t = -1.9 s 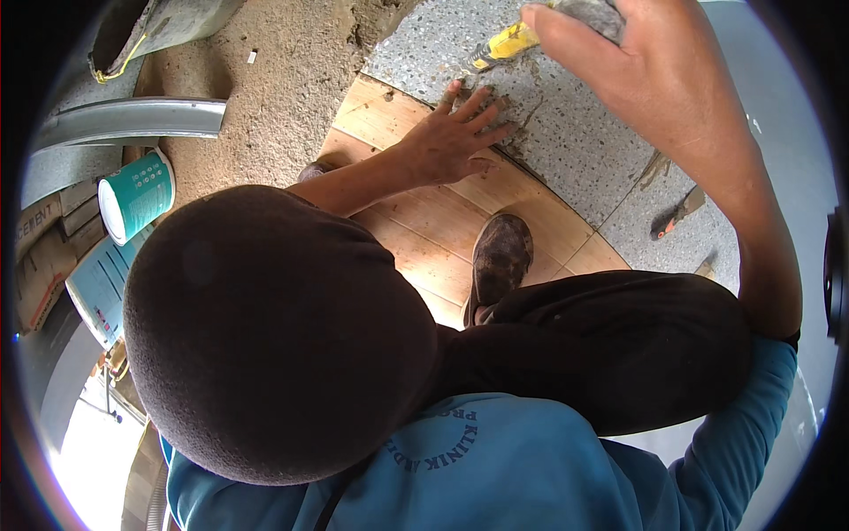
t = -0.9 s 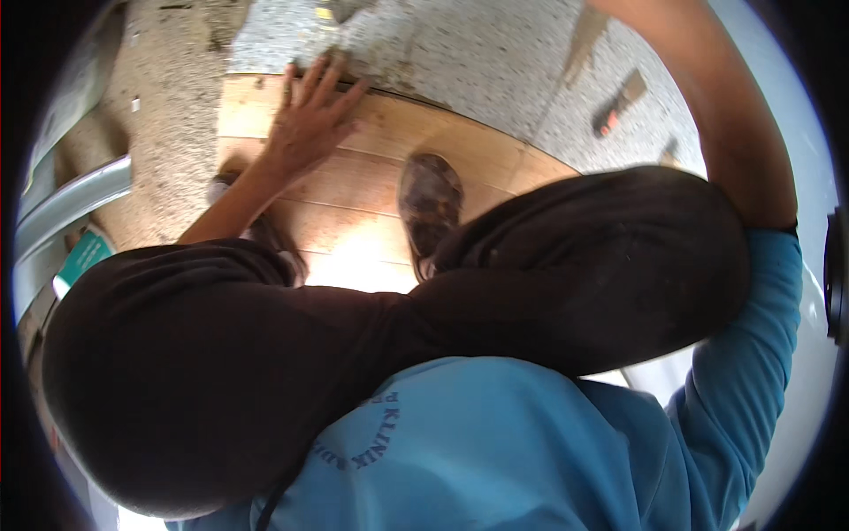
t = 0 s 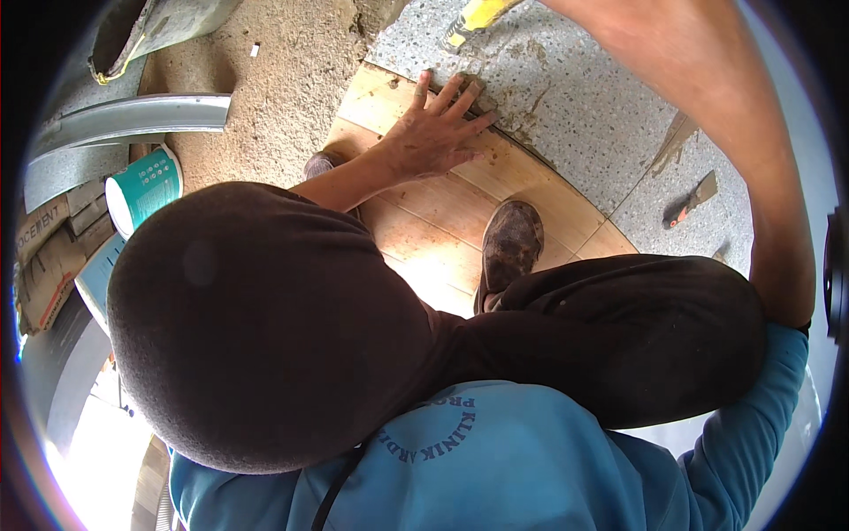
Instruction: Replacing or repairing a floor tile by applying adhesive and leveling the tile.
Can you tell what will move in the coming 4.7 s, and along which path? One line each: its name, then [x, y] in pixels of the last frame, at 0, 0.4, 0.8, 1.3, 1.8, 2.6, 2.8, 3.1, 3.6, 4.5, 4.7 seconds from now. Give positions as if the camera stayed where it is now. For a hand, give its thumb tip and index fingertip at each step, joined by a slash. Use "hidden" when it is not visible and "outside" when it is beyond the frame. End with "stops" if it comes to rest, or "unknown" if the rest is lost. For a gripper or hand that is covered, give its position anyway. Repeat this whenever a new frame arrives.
hammer with yellow handle: [483, 12] [497, 13] [502, 13] [498, 17] [439, 18] [455, 29] [459, 36] [457, 75] [465, 68] [544, 125] [564, 139]
left hand: [480, 154]/[496, 115] [478, 152]/[496, 114] [427, 107]/[393, 60] [467, 143]/[476, 95] [470, 147]/[474, 96] [434, 117]/[418, 68] [429, 119]/[414, 68] unknown
right hand: outside outside outside outside outside outside outside [473, 27]/[517, 1] [477, 23]/[530, 10] [585, 45]/[608, 45] [601, 53]/[616, 49]

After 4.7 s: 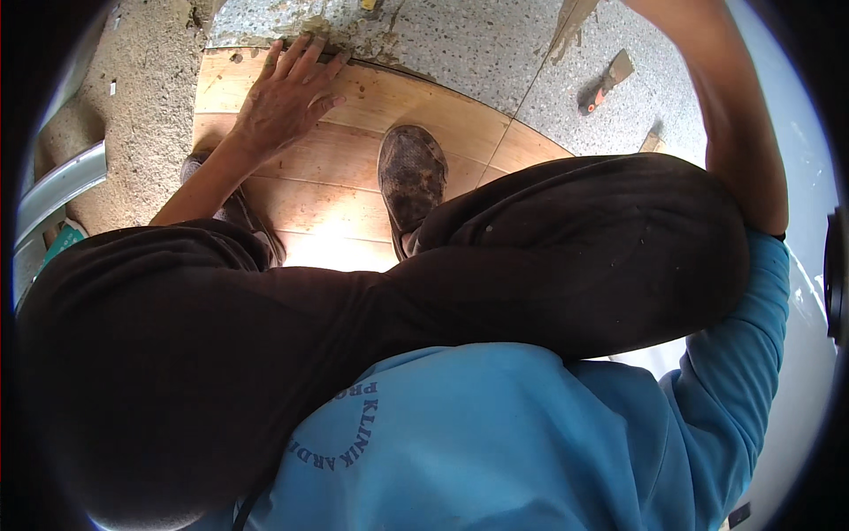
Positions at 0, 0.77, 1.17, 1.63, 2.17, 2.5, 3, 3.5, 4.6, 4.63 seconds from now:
hammer with yellow handle: [369, 4] outside outside outside outside hidden outside outside outside outside
left hand: [335, 95]/[344, 53] [336, 96]/[335, 48] [336, 98]/[336, 50] [317, 89]/[312, 45] [278, 71]/[239, 40] [294, 79]/[267, 38] [297, 80]/[267, 39] [284, 75]/[254, 38] [268, 70]/[239, 37] [269, 70]/[239, 36]

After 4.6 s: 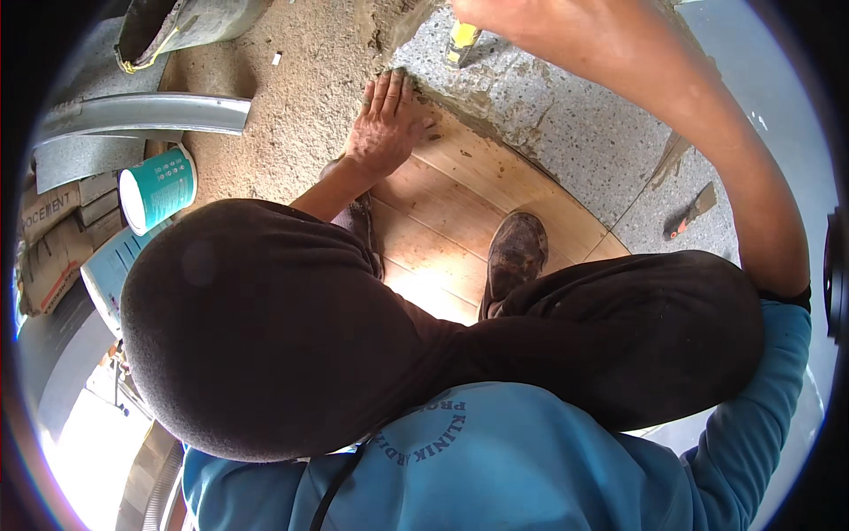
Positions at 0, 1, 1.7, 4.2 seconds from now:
hammer with yellow handle: [464, 33] [424, 22] [420, 19] hidden
left hand: [427, 119]/[410, 77] [434, 121]/[414, 79] [421, 114]/[401, 76] [574, 232]/[592, 210]

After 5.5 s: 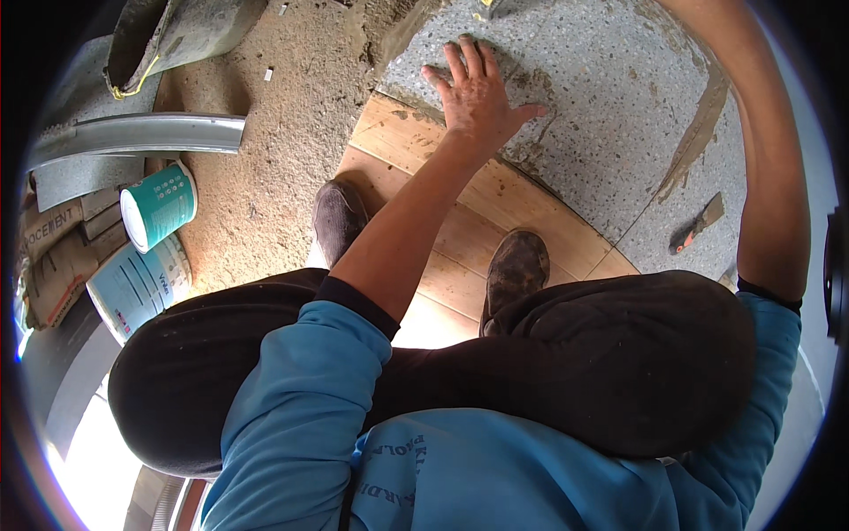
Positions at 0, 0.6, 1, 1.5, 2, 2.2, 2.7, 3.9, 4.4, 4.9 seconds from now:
hammer with yellow handle: [490, 5] [487, 12] [483, 16] [468, 25] [439, 47] [439, 54] [427, 53] [411, 53] [401, 65] [418, 62]
left hand: [542, 109]/[481, 42] [483, 105]/[398, 87] [473, 105]/[388, 87] [482, 113]/[398, 88] [482, 112]/[396, 88] [482, 112]/[396, 88] [483, 112]/[396, 88] [483, 111]/[398, 87] [482, 112]/[398, 87] [456, 115]/[386, 87]

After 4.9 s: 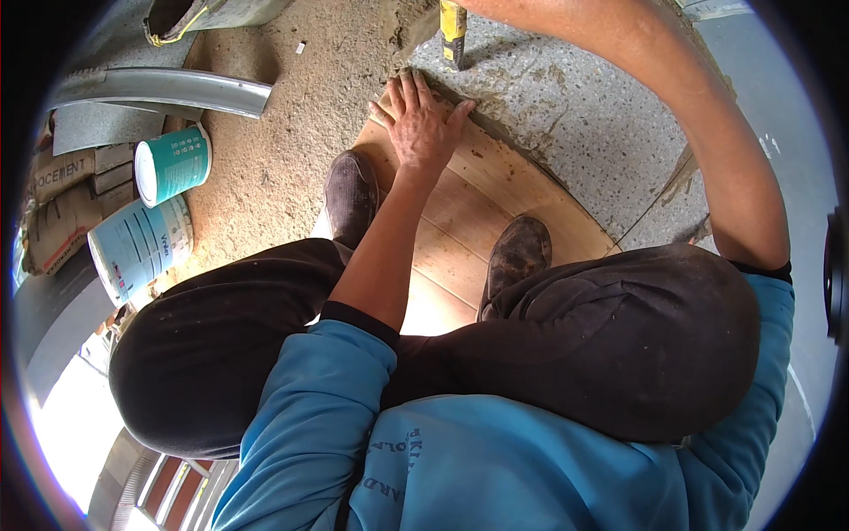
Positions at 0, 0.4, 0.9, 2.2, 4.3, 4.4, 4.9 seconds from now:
hammer with yellow handle: [452, 20] [446, 21] [456, 18] [476, 13] hidden [698, 114] [787, 150]
right hand: outside outside outside outside [728, 93]/[725, 97] [746, 87]/[740, 89] unknown

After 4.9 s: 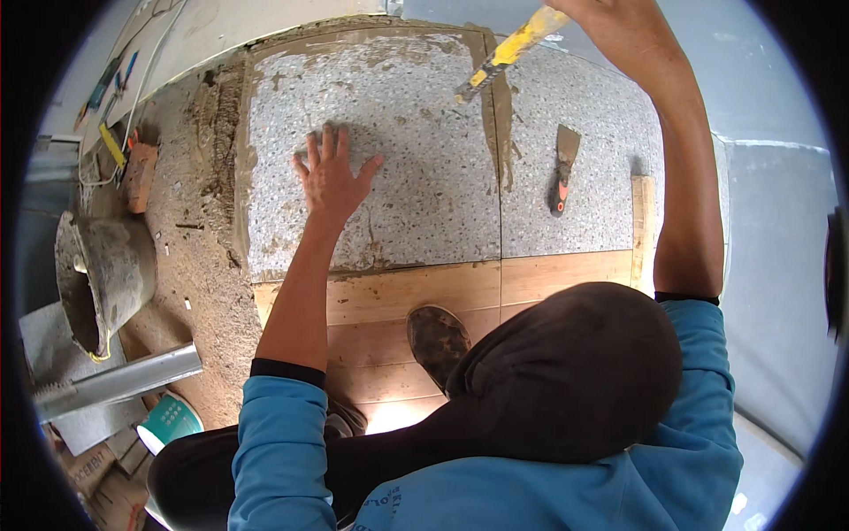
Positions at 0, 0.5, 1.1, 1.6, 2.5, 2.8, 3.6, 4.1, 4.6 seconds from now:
hammer with yellow handle: [520, 42] [610, 65] [600, 69] [612, 70] [472, 2] [415, 17] outside outside outside
left hand: [378, 158]/[339, 129] [323, 153]/[287, 136] [456, 104]/[441, 73] [489, 69]/[476, 48] [407, 163]/[388, 96] [406, 161]/[382, 96] [382, 177]/[374, 106] [381, 174]/[369, 110] [384, 168]/[370, 109]
right hand: outside [605, 70]/[621, 55] [619, 37]/[630, 42] [635, 47]/[644, 57] outside outside outside outside outside

